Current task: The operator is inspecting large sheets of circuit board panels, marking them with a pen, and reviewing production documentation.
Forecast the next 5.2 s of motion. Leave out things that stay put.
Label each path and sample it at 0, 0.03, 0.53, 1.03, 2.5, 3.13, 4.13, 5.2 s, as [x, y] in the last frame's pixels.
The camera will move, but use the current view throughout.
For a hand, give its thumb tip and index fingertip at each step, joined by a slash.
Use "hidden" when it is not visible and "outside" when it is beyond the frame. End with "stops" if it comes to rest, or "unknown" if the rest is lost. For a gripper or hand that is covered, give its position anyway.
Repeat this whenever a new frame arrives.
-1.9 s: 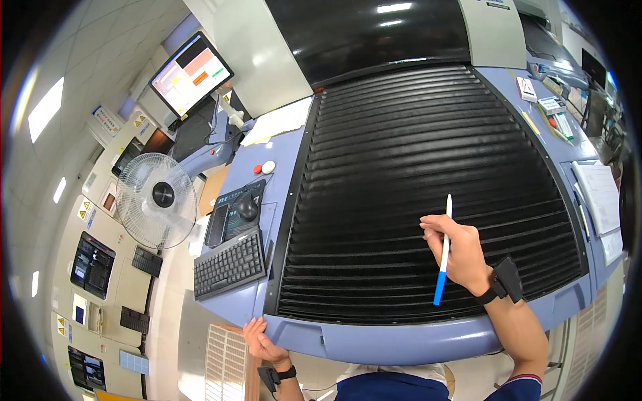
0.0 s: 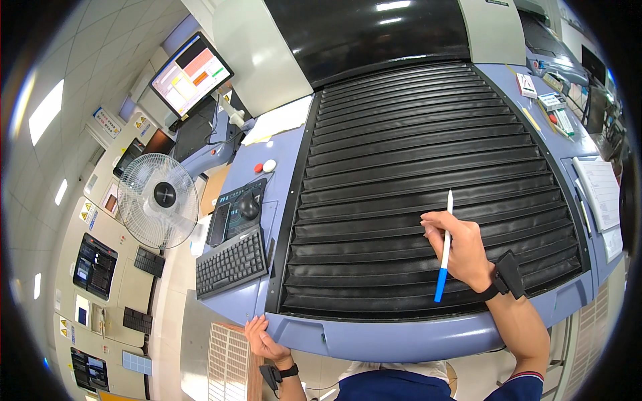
white pen with blue cap: [446, 247] [446, 247] [445, 247] hidden hidden [445, 247] [445, 247] [460, 218]
copper circuit board panel: [416, 163] [416, 163] [416, 163] [416, 163] [416, 163] [416, 163] [416, 163] [409, 178]

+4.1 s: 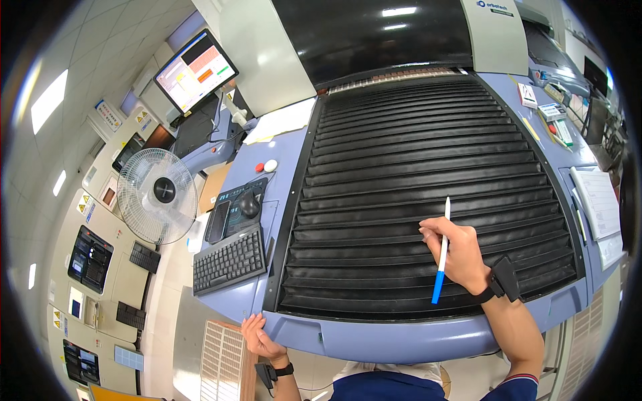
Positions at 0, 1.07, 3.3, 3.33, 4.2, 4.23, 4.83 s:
white pen with blue cap: [443, 251] [458, 223] [453, 241] [451, 242] [443, 251] [445, 252] [469, 246]
copper circuit board panel: [393, 76] [409, 183] [398, 188] [397, 190] [416, 185] [419, 186] [417, 122]
left hand: [261, 330]/[264, 320] [334, 233]/[313, 213] [336, 243]/[321, 228] [335, 242]/[320, 228] [223, 293]/[217, 285] [224, 293]/[219, 284] [264, 328]/[264, 317]
right hand: [428, 234]/[426, 224] [442, 222]/[450, 200] [432, 244]/[444, 215] [430, 244]/[442, 215] [435, 239]/[443, 225] [436, 239]/[445, 224] [456, 227]/[456, 213]

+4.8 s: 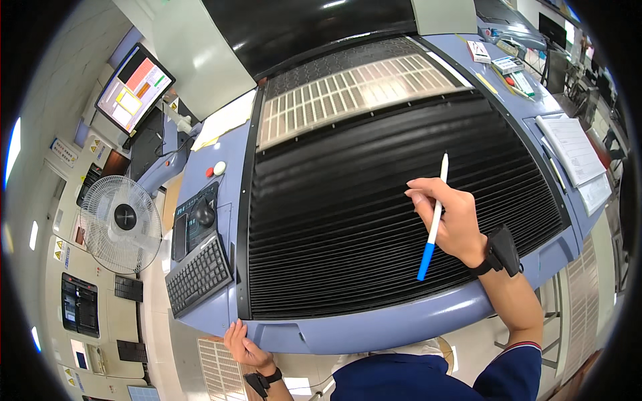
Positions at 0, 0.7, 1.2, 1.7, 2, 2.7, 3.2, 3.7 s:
white pen with blue cap: [436, 218] [432, 230] stops
right hand: [417, 198]/[415, 183] [414, 209]/[410, 198] [410, 212]/[406, 202] stops

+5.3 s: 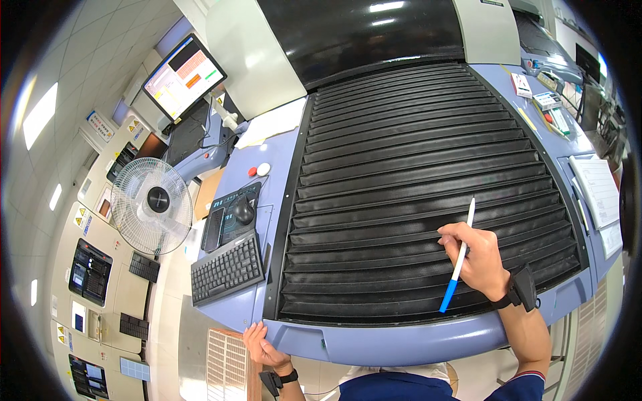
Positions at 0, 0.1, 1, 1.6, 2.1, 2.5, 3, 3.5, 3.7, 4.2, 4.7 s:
white pen with blue cap: hidden [462, 256] [460, 256] [461, 255] [481, 223] [482, 204] [477, 278] [517, 322] [488, 308] [474, 328] [474, 330]
copper circuit board panel: hidden hidden hidden [394, 83] [394, 83] [396, 188] [306, 218] [286, 334] [300, 327] [303, 328] [307, 327]
left hand: [266, 340]/[265, 328] [266, 340]/[265, 328] [265, 340]/[265, 327] [264, 335]/[265, 325] [319, 232]/[299, 207] [315, 209]/[308, 200] [362, 311]/[329, 252] [203, 388]/[205, 361] [215, 358]/[212, 342] [232, 342]/[227, 327] [233, 338]/[228, 324]

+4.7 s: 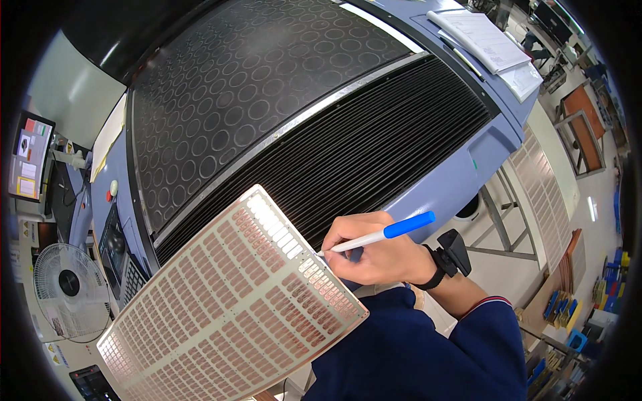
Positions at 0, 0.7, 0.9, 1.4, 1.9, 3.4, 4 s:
white pen with blue cap: [377, 237] [378, 232] [390, 223] [415, 216] [410, 227] [519, 150] [521, 205]
copper circuit board panel: [229, 312] [230, 311] [231, 312] outside [241, 398] [229, 396] hidden
left hand: [189, 362]/[179, 351] [188, 367]/[177, 359] [191, 386]/[180, 380] outside outside [255, 386]/[250, 387] [191, 372]/[179, 370]
right hand: [330, 257]/[333, 252] [335, 258]/[339, 253] [337, 254]/[339, 250] [374, 233]/[378, 225] [370, 237]/[375, 226] [509, 150]/[501, 127] [507, 201]/[529, 193]

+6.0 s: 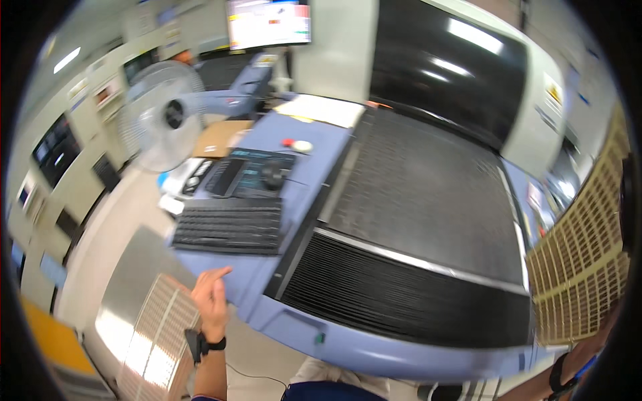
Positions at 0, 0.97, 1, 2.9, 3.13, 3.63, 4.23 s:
white pen with blue cap: hidden hidden hidden [383, 347] [355, 339] [354, 341] [454, 369]
copper circuit board panel: hidden [415, 206] [414, 208] [475, 193] [475, 193] hidden hidden
left hand: [219, 281]/[226, 271] [211, 284]/[217, 285] [209, 282]/[216, 285] [361, 354]/[358, 348] [350, 358]/[344, 352] [334, 360]/[330, 357] [238, 287]/[235, 285]

